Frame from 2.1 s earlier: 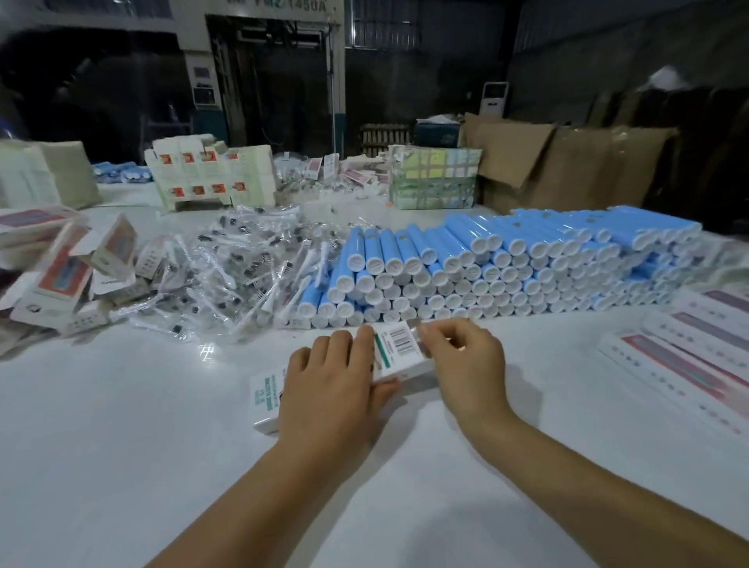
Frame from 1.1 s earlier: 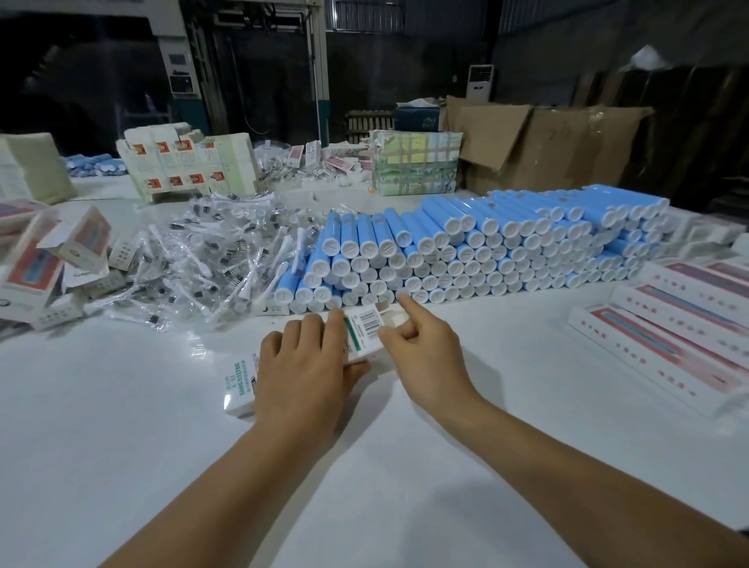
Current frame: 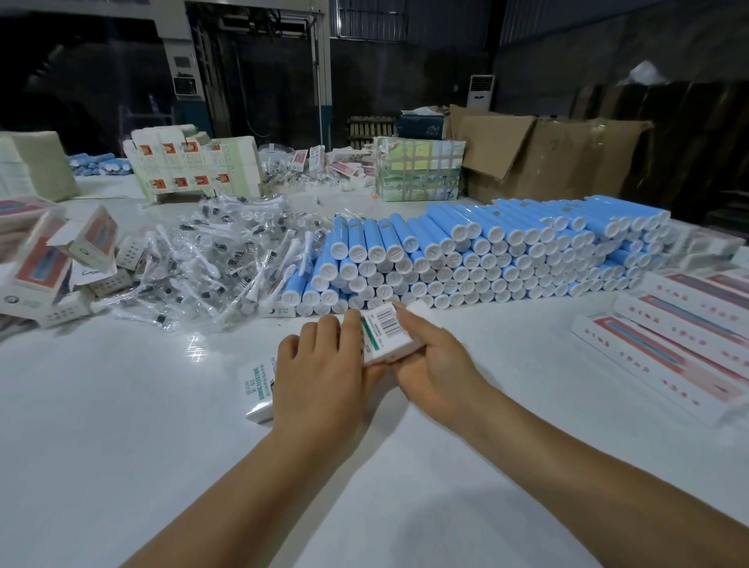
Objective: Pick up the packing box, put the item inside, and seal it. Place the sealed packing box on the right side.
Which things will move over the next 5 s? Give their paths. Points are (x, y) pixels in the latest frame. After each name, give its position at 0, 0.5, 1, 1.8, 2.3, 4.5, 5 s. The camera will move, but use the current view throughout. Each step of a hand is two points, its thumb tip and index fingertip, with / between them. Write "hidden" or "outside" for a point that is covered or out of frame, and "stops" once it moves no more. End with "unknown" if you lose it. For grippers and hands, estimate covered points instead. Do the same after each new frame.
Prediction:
left hand: (377, 371)/(342, 327) (386, 360)/(347, 327) (379, 372)/(340, 325) (382, 366)/(342, 326) (386, 356)/(342, 321) (349, 350)/(375, 343) (369, 364)/(383, 362)
right hand: (392, 313)/(375, 307) (393, 331)/(391, 309) (397, 323)/(383, 300) (394, 328)/(383, 305) (388, 331)/(392, 301) outside (401, 367)/(394, 376)

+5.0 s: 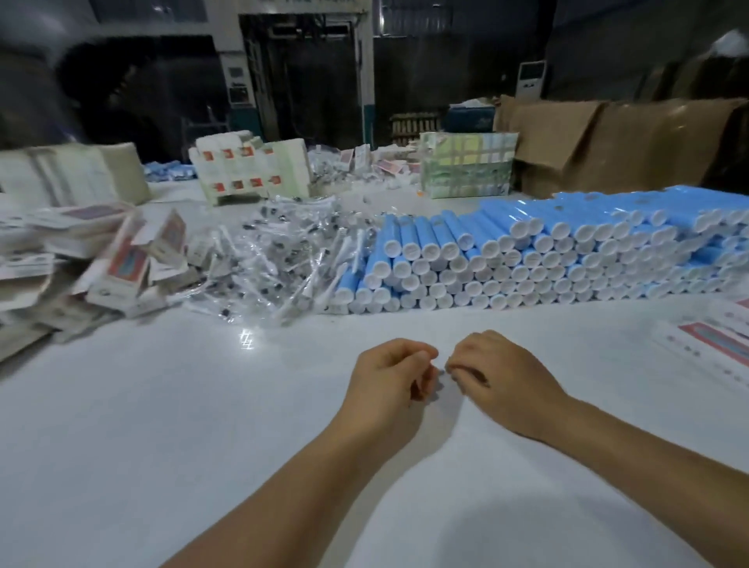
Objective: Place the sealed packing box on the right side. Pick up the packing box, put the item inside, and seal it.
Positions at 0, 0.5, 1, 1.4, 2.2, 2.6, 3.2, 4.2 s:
white printed toothbrush box: hidden outside hidden hidden (392, 337) (401, 327) (405, 366) (403, 374)

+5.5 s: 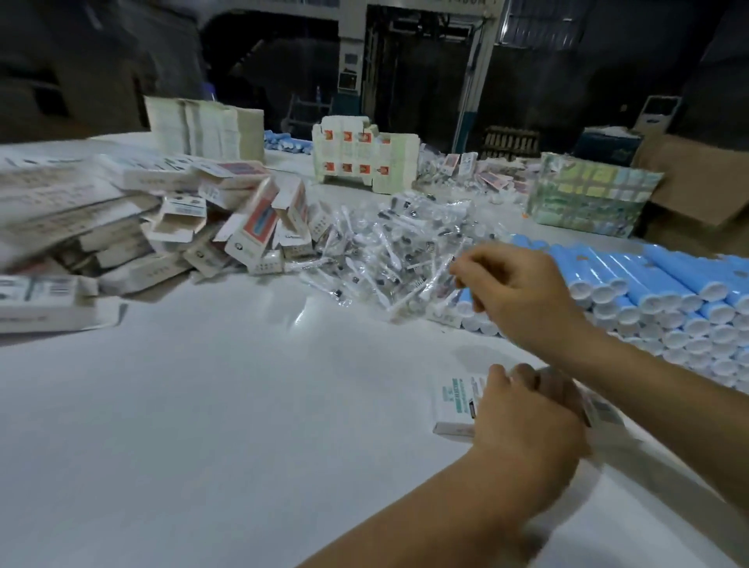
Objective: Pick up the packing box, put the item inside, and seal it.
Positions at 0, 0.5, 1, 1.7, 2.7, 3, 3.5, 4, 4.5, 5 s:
white printed toothbrush box: (521, 406) (521, 403) (520, 400) (535, 393) (520, 391) (520, 398) (540, 393) stops

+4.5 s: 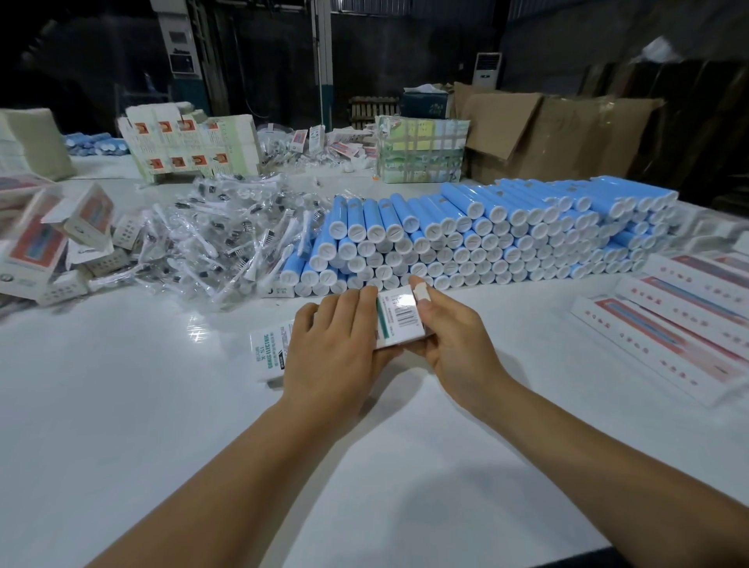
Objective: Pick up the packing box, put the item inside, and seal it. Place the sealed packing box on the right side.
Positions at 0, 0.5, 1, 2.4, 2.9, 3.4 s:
white printed toothbrush box: (339, 334) (348, 335) (336, 336) (382, 280) outside outside
left hand: (397, 333)/(358, 295) (402, 332)/(363, 296) (396, 331)/(355, 293) (307, 333)/(328, 330) unknown
right hand: (416, 301)/(406, 279) (410, 309)/(414, 275) (396, 317)/(406, 276) (394, 310)/(398, 264) outside outside

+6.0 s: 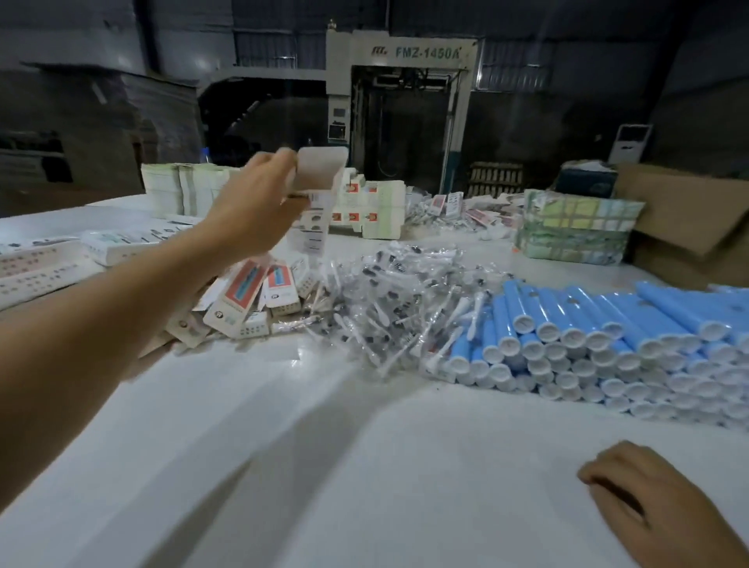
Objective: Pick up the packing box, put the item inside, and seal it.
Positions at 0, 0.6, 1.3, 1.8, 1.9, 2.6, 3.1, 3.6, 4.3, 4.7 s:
white printed toothbrush box: hidden (513, 490) (527, 495) (527, 497) (525, 498) (525, 499) (517, 478) (516, 479) (519, 489) (519, 489)
blue toothbrush handle: (516, 305) (516, 305) (516, 305) (516, 305) (516, 305) (502, 313) (718, 442) hidden hidden hidden

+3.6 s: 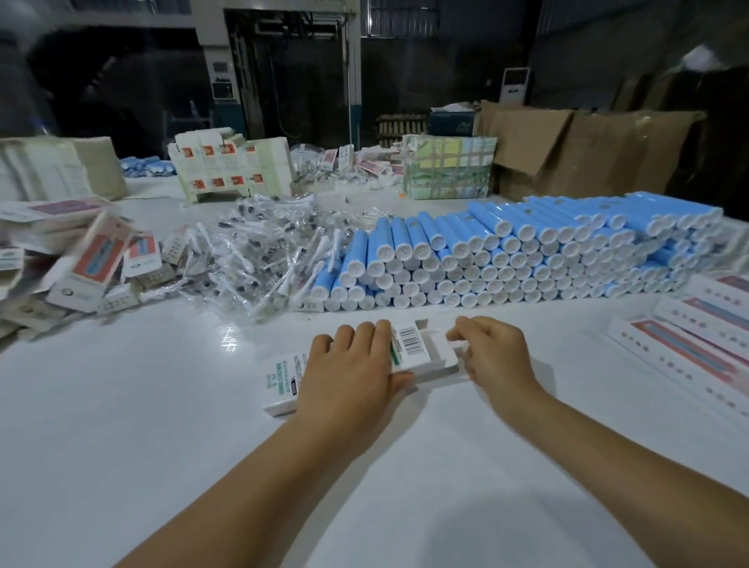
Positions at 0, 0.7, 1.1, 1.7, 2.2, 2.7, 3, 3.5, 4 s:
white printed toothbrush box: (355, 367) (361, 375) (364, 376) (348, 361) (355, 359) (348, 351) (342, 350) (346, 357) (353, 369)
wrapped white brush head: (335, 248) (335, 248) (331, 254) (461, 310) hidden hidden hidden hidden hidden
left hand: (415, 366)/(385, 314) (407, 370)/(387, 326) (409, 391)/(381, 338) (410, 358)/(382, 310) (408, 370)/(374, 332) (394, 356)/(362, 314) (397, 344)/(363, 297) (398, 358)/(362, 319) (418, 359)/(377, 330)
right hand: (456, 321)/(447, 342) (339, 218)/(332, 214) (337, 229)/(333, 231) (483, 293)/(489, 287) (438, 314)/(445, 322) (434, 321)/(431, 315) (422, 337)/(425, 310) (418, 337)/(427, 299) (418, 333)/(419, 333)

